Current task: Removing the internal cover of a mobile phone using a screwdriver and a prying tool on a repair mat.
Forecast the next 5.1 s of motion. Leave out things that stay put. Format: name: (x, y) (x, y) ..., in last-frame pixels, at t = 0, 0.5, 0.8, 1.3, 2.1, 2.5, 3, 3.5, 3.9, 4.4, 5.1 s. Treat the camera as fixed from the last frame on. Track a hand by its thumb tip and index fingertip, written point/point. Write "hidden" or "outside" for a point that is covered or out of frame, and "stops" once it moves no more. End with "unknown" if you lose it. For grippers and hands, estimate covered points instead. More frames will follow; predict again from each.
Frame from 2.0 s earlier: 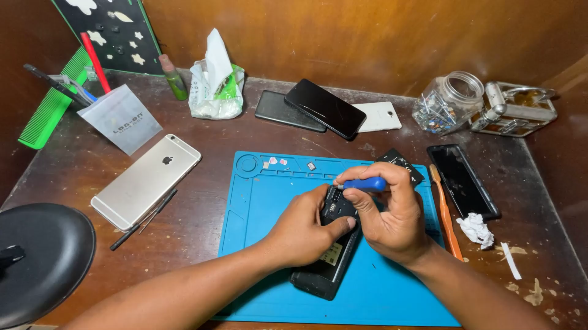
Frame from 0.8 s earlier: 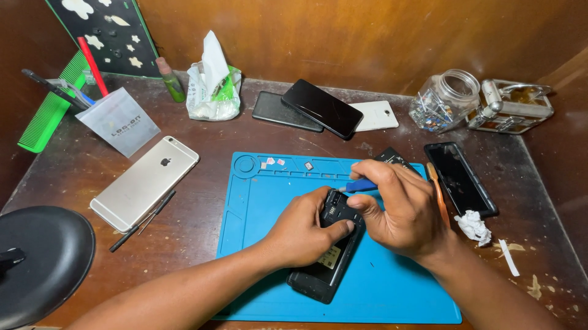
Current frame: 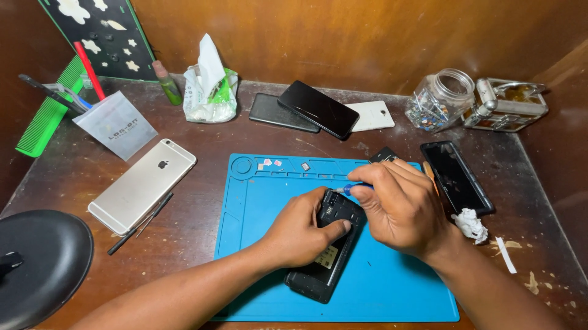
black phone with back cover removed: (327, 248) (327, 248) (327, 248) (326, 247) (327, 246) (326, 247) (326, 247) (327, 247) (328, 247) (327, 248) (320, 234)
blue-handled screwdriver: (354, 189) (357, 190) (361, 189) (360, 191) (363, 194) (359, 190) (362, 194) (360, 197) (366, 191) (370, 190) (407, 193)
left hand: (340, 221)/(337, 215) (341, 221)/(338, 214) (342, 222)/(339, 215) (342, 220)/(339, 214) (342, 219)/(340, 216) (341, 220)/(338, 215) (343, 220)/(339, 216) (344, 219)/(339, 215) (344, 221)/(339, 217) (343, 221)/(340, 217) (336, 207)/(328, 198)
right hand: (359, 189)/(348, 178) (355, 192)/(347, 174) (348, 191)/(352, 173) (349, 193)/(350, 177) (357, 194)/(356, 175) (359, 196)/(350, 179) (361, 192)/(358, 175) (345, 202)/(349, 185) (358, 191)/(357, 176) (356, 189)/(364, 172) (400, 198)/(401, 181)

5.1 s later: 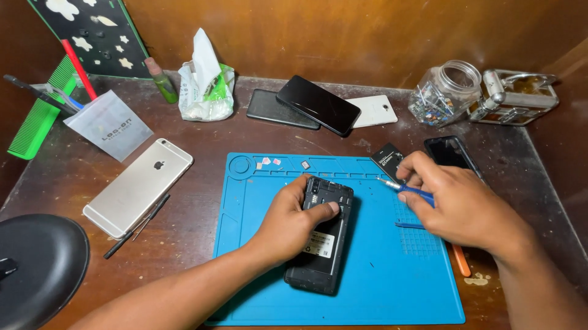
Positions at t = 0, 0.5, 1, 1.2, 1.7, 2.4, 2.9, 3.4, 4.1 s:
black phone with back cover removed: (322, 236) (323, 237) (323, 236) (323, 236) (326, 226) (332, 222) (338, 224) (348, 203) (366, 216)
blue-handled screwdriver: (412, 192) (409, 200) (407, 208) (410, 204) (411, 181) (392, 197) (403, 182) (403, 195) (414, 177)
left hand: (337, 208)/(329, 198) (339, 208)/(333, 199) (339, 208)/(332, 202) (339, 208)/(332, 202) (337, 201)/(329, 186) (331, 196)/(330, 186) (328, 199)/(318, 189) (323, 200)/(313, 178) (349, 236)/(342, 214)
right hand: (404, 197)/(405, 179) (405, 204)/(377, 184) (403, 213)/(381, 182) (406, 209)/(388, 184) (394, 195)/(388, 170) (385, 203)/(389, 183) (411, 184)/(395, 175) (399, 205)/(396, 183) (412, 189)/(412, 166)

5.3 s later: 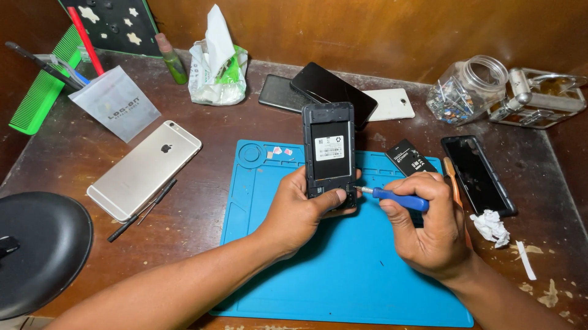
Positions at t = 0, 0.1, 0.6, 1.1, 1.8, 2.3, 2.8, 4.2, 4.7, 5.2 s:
black phone with back cover removed: (330, 156) (330, 156) (330, 159) (332, 160) (332, 161) (333, 161) (333, 162) (336, 163) stops
left hand: (346, 192)/(347, 169) (347, 193)/(348, 168) (345, 194)/(348, 172) (346, 195)/(350, 175) (347, 195)/(352, 176) (346, 194)/(349, 179) (346, 196)/(351, 178) (348, 197)/(352, 181) stops
right hand: (386, 204)/(402, 188) (385, 206)/(400, 190) (384, 205)/(398, 190) (383, 205)/(396, 189) (383, 207)/(392, 192) (378, 202)/(385, 197) (385, 208)/(384, 208) (384, 218)/(387, 203) (382, 215)/(388, 199) (370, 218)/(389, 195)

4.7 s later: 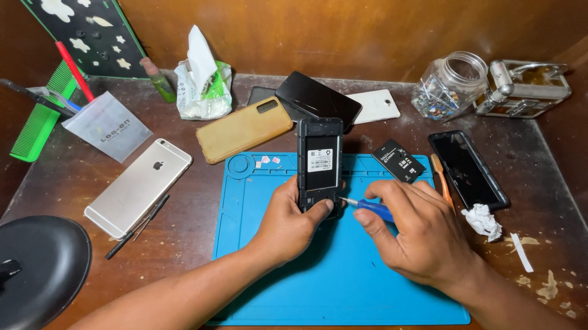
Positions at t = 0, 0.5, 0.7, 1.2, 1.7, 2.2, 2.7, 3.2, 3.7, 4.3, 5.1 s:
right hand: (361, 215)/(369, 199) (351, 219)/(369, 196) (366, 211)/(373, 193) (371, 209)/(367, 200) (352, 218)/(366, 200) (374, 205)/(370, 204) (365, 210)/(362, 207) (365, 209)/(362, 207) (369, 204)/(366, 195) (353, 217)/(363, 195) (368, 208)/(359, 202)

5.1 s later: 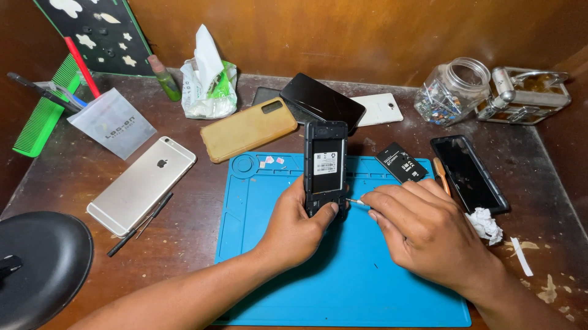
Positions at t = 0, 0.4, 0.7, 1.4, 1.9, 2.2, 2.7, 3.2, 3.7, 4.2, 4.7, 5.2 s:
black phone with back cover removed: (325, 170) (313, 163) (310, 162) (315, 165) (319, 167) (323, 168) (329, 168) (334, 172) (337, 174) stops
blue-handled screwdriver: (366, 205) (387, 194) (377, 203) (380, 198) (401, 192) (393, 191) (365, 211) (358, 213) (360, 218) (362, 219) (345, 214) (365, 219)
left hand: (337, 204)/(338, 190) (330, 196)/(328, 173) (328, 194)/(327, 174) (331, 196)/(332, 179) (334, 200)/(334, 178) (335, 202)/(339, 184) (338, 203)/(341, 188) (341, 204)/(344, 195) (340, 207)/(344, 200) (340, 210)/(346, 203) (341, 208)/(342, 207) (341, 207)/(346, 197)
right hand: (373, 209)/(364, 203) (395, 200)/(382, 187) (388, 210)/(364, 191) (402, 216)/(376, 185) (416, 203)/(388, 182) (396, 197)/(372, 182) (361, 216)/(358, 199) (358, 219)/(355, 203) (354, 223)/(355, 210) (350, 222)/(352, 199) (346, 223)/(343, 205) (348, 223)/(363, 196)

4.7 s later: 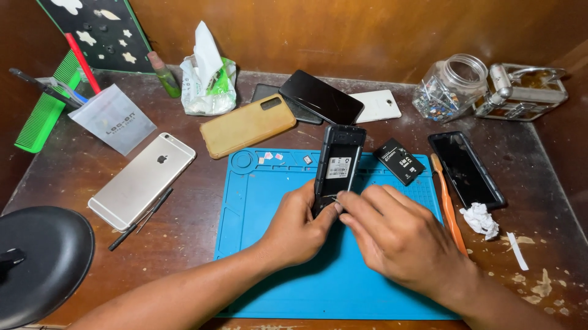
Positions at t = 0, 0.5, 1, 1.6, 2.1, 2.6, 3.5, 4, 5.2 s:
black phone with back cover removed: (338, 171) (338, 170) (338, 169) (339, 170) (340, 170) (340, 171) (340, 170) (336, 169) (320, 166)
blue-handled screwdriver: (343, 207) (362, 213) (359, 220) (363, 215) (364, 216) (360, 220) (360, 215) (367, 211) (411, 183)
left hand: (339, 203)/(340, 202) (339, 202)/(344, 192) (339, 202)/(344, 191) (339, 202)/(343, 193) (339, 203)/(343, 195) (340, 203)/(344, 190) (338, 203)/(345, 189) (336, 202)/(340, 192) (332, 190)/(335, 176)
right hand: (344, 217)/(340, 199) (345, 216)/(360, 190) (347, 224)/(353, 211) (345, 235)/(362, 205) (340, 239)/(358, 207) (334, 246)/(353, 207) (352, 220)/(355, 200) (360, 212)/(360, 200) (409, 180)/(388, 178)

